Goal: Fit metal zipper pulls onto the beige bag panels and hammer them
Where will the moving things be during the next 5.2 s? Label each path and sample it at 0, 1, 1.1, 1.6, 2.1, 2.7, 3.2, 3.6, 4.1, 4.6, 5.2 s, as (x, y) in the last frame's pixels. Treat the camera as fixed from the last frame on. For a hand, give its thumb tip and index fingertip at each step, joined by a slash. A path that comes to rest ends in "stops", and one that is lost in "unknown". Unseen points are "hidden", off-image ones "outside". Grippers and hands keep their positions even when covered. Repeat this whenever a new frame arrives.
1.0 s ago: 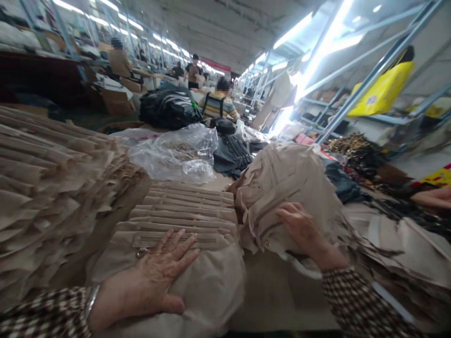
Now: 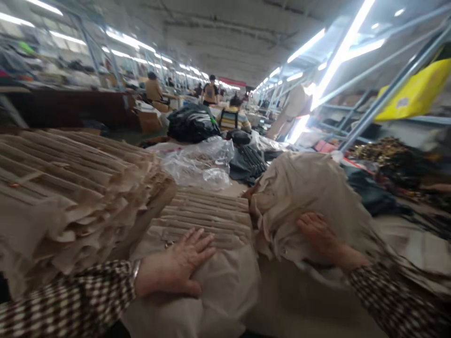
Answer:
beige bag panel with zipper: (302, 218) (227, 311) (199, 336) (201, 302) (206, 301) (204, 300) (204, 300) hidden hidden hidden hidden
beige bag panel with zipper: hidden hidden hidden hidden (297, 224) (298, 232) (269, 242) (127, 291) (179, 305) (212, 289) (202, 285)
left hand: (196, 295)/(216, 253) (189, 279)/(204, 272) (178, 301)/(178, 318) (192, 241)/(181, 242) (208, 283)/(215, 260) (197, 319)/(217, 264) (206, 280)/(216, 248) (191, 265)/(200, 264) (186, 251)/(176, 253) (201, 298)/(216, 272) (202, 325)/(223, 282)
right hand: (310, 232)/(300, 234) (220, 271)/(215, 282) (206, 292)/(204, 308) (224, 245)/(230, 253) (223, 247)/(228, 251) (294, 218)/(289, 216) unknown

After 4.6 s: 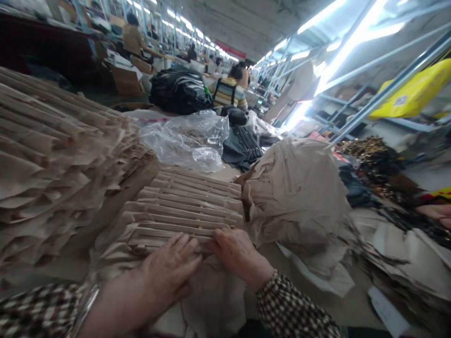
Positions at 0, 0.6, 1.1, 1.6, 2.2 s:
beige bag panel with zipper: (197, 286) (186, 283) (186, 283) hidden hidden
beige bag panel with zipper: (296, 183) (295, 181) (276, 203) outside (162, 312)
left hand: (182, 285)/(201, 259) (183, 312)/(207, 268) (197, 253)/(216, 229) (168, 260)/(148, 269) (169, 249)/(157, 249)
right hand: (213, 239)/(218, 241) (286, 169)/(279, 172) unknown

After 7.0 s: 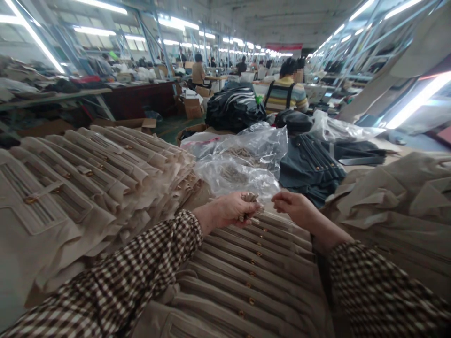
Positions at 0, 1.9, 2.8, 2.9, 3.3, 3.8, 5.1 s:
bunch of metal zipper pulls: (248, 200) (257, 199) (250, 197) (249, 197) (246, 192) (252, 189) (256, 202)
left hand: (270, 207)/(254, 208) (259, 206)/(256, 202) (248, 202)/(247, 203) (248, 202)/(247, 203) (249, 198)/(246, 200) (262, 198)/(257, 201) (255, 208)/(252, 209)
right hand: (272, 203)/(269, 205) (269, 214)/(262, 209) (263, 211)/(259, 214) (262, 210)/(259, 213) (256, 198)/(253, 197) (257, 182)/(261, 186) (265, 218)/(260, 214)

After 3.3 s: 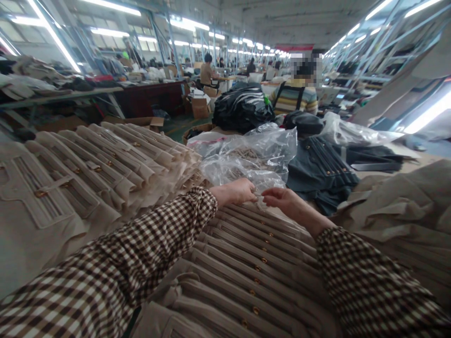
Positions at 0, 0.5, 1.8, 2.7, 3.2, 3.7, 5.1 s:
bunch of metal zipper pulls: (253, 194) (259, 192) (263, 205) (265, 205) (263, 205) (255, 204) (261, 205)
left hand: (255, 201)/(252, 203) (270, 202)/(264, 205) (261, 212)/(258, 212) (272, 207)/(264, 206) (270, 208)/(265, 204) (252, 206)/(251, 210) (259, 210)/(257, 214)
right hand: (263, 201)/(260, 200) (265, 185)/(269, 189) (272, 222)/(266, 218) (268, 218)/(271, 223) (273, 221)/(269, 224) (271, 220)/(266, 220) (274, 221)/(271, 223)

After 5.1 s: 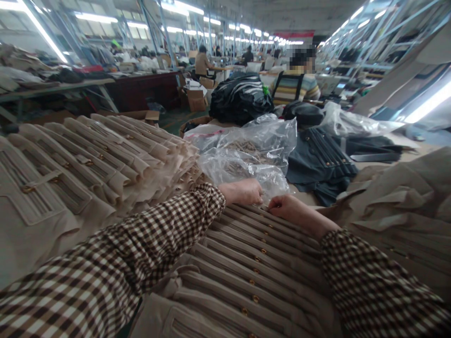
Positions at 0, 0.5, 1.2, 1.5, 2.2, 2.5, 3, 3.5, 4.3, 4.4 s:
bunch of metal zipper pulls: (260, 197) (255, 197) (253, 184) (253, 187) (254, 193) (257, 201) (257, 201) (248, 195) (262, 204) (263, 208)
left hand: (258, 203)/(256, 206) (253, 201)/(251, 204) (266, 189)/(260, 194) (272, 191)/(260, 196) (263, 203)/(257, 205) (255, 208)/(255, 211) (255, 205)/(254, 207) (246, 199)/(247, 202) (266, 215)/(260, 216) (266, 217)/(261, 219)
right hand: (273, 213)/(270, 215) (271, 213)/(265, 215) (260, 193)/(264, 200) (265, 191)/(267, 194) (263, 204)/(261, 208) (268, 212)/(264, 216) (269, 213)/(263, 214) (268, 211)/(264, 214) (271, 218)/(271, 222) (274, 221)/(271, 223)

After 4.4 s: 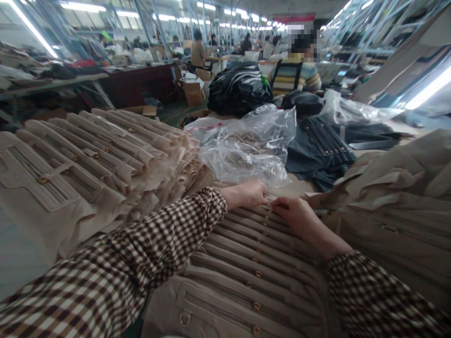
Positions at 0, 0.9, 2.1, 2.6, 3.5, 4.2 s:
left hand: (266, 203)/(262, 205) (261, 199)/(257, 200) (283, 203)/(265, 200) (262, 211)/(259, 212) (261, 209)/(262, 212) (266, 207)/(262, 208)
right hand: (274, 207)/(271, 210) (270, 196)/(267, 194) (278, 199)/(280, 203) (273, 214)/(268, 217) (266, 200)/(265, 197) (278, 199)/(283, 202)

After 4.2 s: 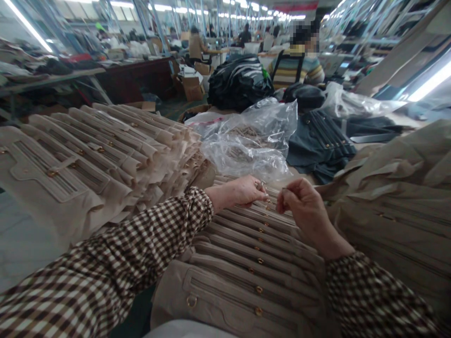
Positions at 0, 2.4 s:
left hand: (268, 199)/(264, 200) (252, 202)/(251, 208)
right hand: (280, 191)/(284, 194) (264, 202)/(262, 201)

